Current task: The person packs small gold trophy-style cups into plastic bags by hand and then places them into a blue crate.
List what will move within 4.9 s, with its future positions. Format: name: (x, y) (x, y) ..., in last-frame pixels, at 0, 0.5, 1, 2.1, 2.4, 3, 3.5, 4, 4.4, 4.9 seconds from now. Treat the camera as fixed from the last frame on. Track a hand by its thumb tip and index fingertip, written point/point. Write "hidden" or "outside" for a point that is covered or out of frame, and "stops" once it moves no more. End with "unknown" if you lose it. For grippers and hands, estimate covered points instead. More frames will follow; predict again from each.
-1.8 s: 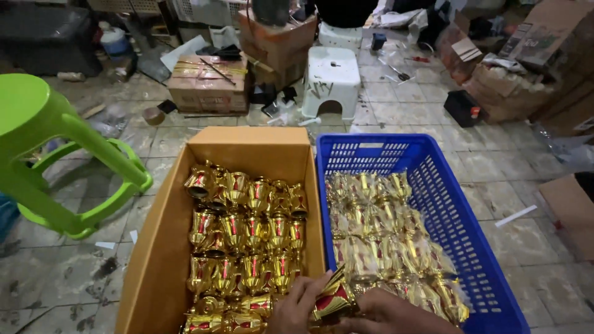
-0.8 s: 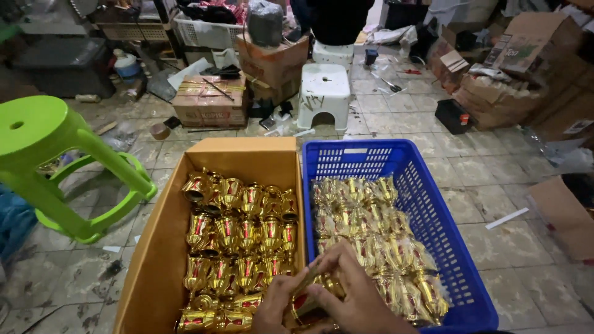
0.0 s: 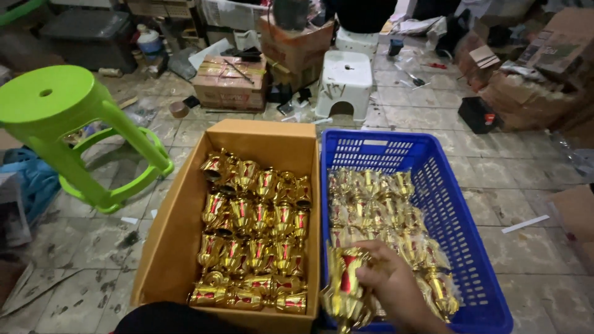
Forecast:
gold trophy cup with red panels: (348, 283) (376, 260) (392, 292) (345, 293) (343, 316) (341, 322) (333, 326) (353, 308) (352, 292) (366, 287)
clear plastic bag: hidden hidden outside (321, 264) (327, 266) (316, 295) (308, 313) (299, 270) (296, 245) (290, 234)
right hand: (357, 270)/(349, 247) (384, 246)/(386, 233) (382, 261)/(375, 253) (341, 315)/(338, 286) (338, 331)/(330, 308) outside outside (347, 323)/(342, 307) (352, 311)/(343, 292) (357, 306)/(356, 288)

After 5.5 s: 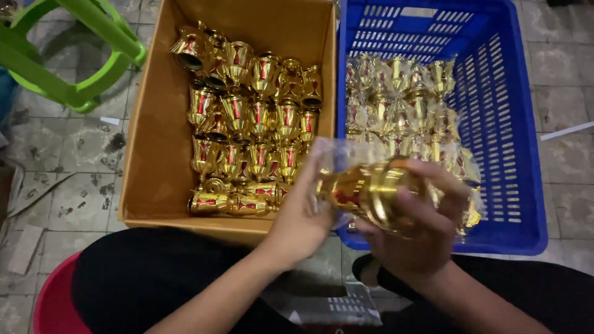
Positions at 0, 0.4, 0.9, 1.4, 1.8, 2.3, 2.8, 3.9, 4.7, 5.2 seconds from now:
gold trophy cup with red panels: (371, 193) (339, 186) (341, 168) (334, 166) (344, 171) (326, 234) (321, 194) (322, 199) (328, 234) (335, 226)
clear plastic bag: (339, 167) (306, 161) (310, 161) (327, 163) (342, 167) (347, 243) (345, 190) (331, 186) (334, 224) (337, 219)
left hand: (342, 214)/(323, 137) (325, 224)/(313, 129) (317, 222)/(338, 152) (341, 191)/(360, 165) (345, 195)/(286, 131) (348, 258)/(349, 226) (334, 191)/(344, 183) (280, 148)/(290, 150) (344, 219)/(341, 181) (343, 207)/(326, 208)
right hand: (355, 218)/(403, 194) (328, 212)/(332, 174) (335, 187)/(338, 157) (336, 179)/(347, 162) (354, 171)/(363, 137) (339, 243)/(326, 221) (391, 204)/(383, 199) (387, 159)/(371, 158) (349, 197)/(341, 185) (344, 212)/(341, 204)

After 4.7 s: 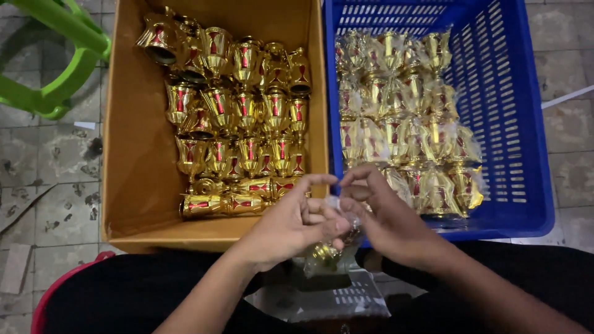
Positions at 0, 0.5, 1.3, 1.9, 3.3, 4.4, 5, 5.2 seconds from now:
gold trophy cup with red panels: (329, 243) (335, 235) (324, 204) (330, 218) (397, 146) (370, 78) (363, 84) (363, 84)
clear plastic bag: (334, 232) (337, 227) (328, 199) (339, 216) (397, 146) (370, 78) (363, 84) (363, 84)
left hand: (345, 229)/(338, 183) (343, 214)/(324, 216) (325, 200)/(307, 212) (338, 208)/(309, 219) (345, 218)/(353, 186) (352, 231)/(355, 205) stops
right hand: (348, 201)/(339, 188) (344, 219)/(340, 211) (336, 216)/(337, 166) (333, 238)/(337, 236) (387, 130)/(414, 119) (360, 76)/(367, 64) (355, 86)/(356, 69) (358, 85)/(362, 66)

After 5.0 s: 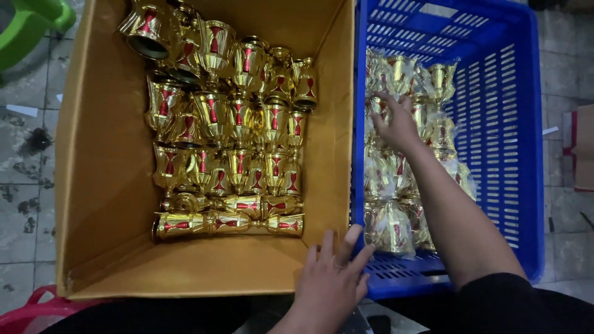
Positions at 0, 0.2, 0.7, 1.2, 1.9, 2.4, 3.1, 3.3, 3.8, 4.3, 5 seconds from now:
left hand: (368, 277)/(370, 248) (368, 276)/(370, 246) (369, 276)/(373, 245) (371, 278)/(374, 246) (372, 278)/(374, 245) (371, 277)/(374, 244) (367, 277)/(372, 247) (369, 277)/(372, 245) (369, 277)/(372, 247) (368, 278)/(372, 247) (359, 304)/(366, 261)
right hand: (372, 113)/(374, 94) (374, 111)/(378, 91) (371, 118)/(374, 89) (380, 101)/(402, 75) (355, 118)/(359, 99) (346, 116)/(370, 94) (358, 110)/(381, 90) (360, 114)/(373, 88) (368, 103)/(387, 80) (385, 112)/(398, 95) (286, 54)/(280, 49)

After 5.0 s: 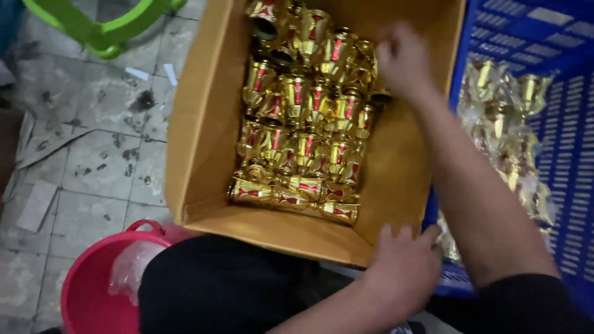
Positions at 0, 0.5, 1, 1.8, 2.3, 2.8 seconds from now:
gold trophy cup with red panels: (347, 111) (342, 117) (363, 115) (377, 107) (472, 229) (460, 247)
left hand: (425, 291)/(436, 252) (386, 226)/(383, 213) (413, 243)/(373, 211) (412, 181)/(373, 122) (457, 290)/(451, 202) (443, 280)/(501, 233)
right hand: (385, 46)/(379, 40) (338, 115)/(351, 104) (344, 112)/(371, 105) (350, 88)/(360, 86) (560, 240)/(543, 202) (497, 300)/(467, 293)

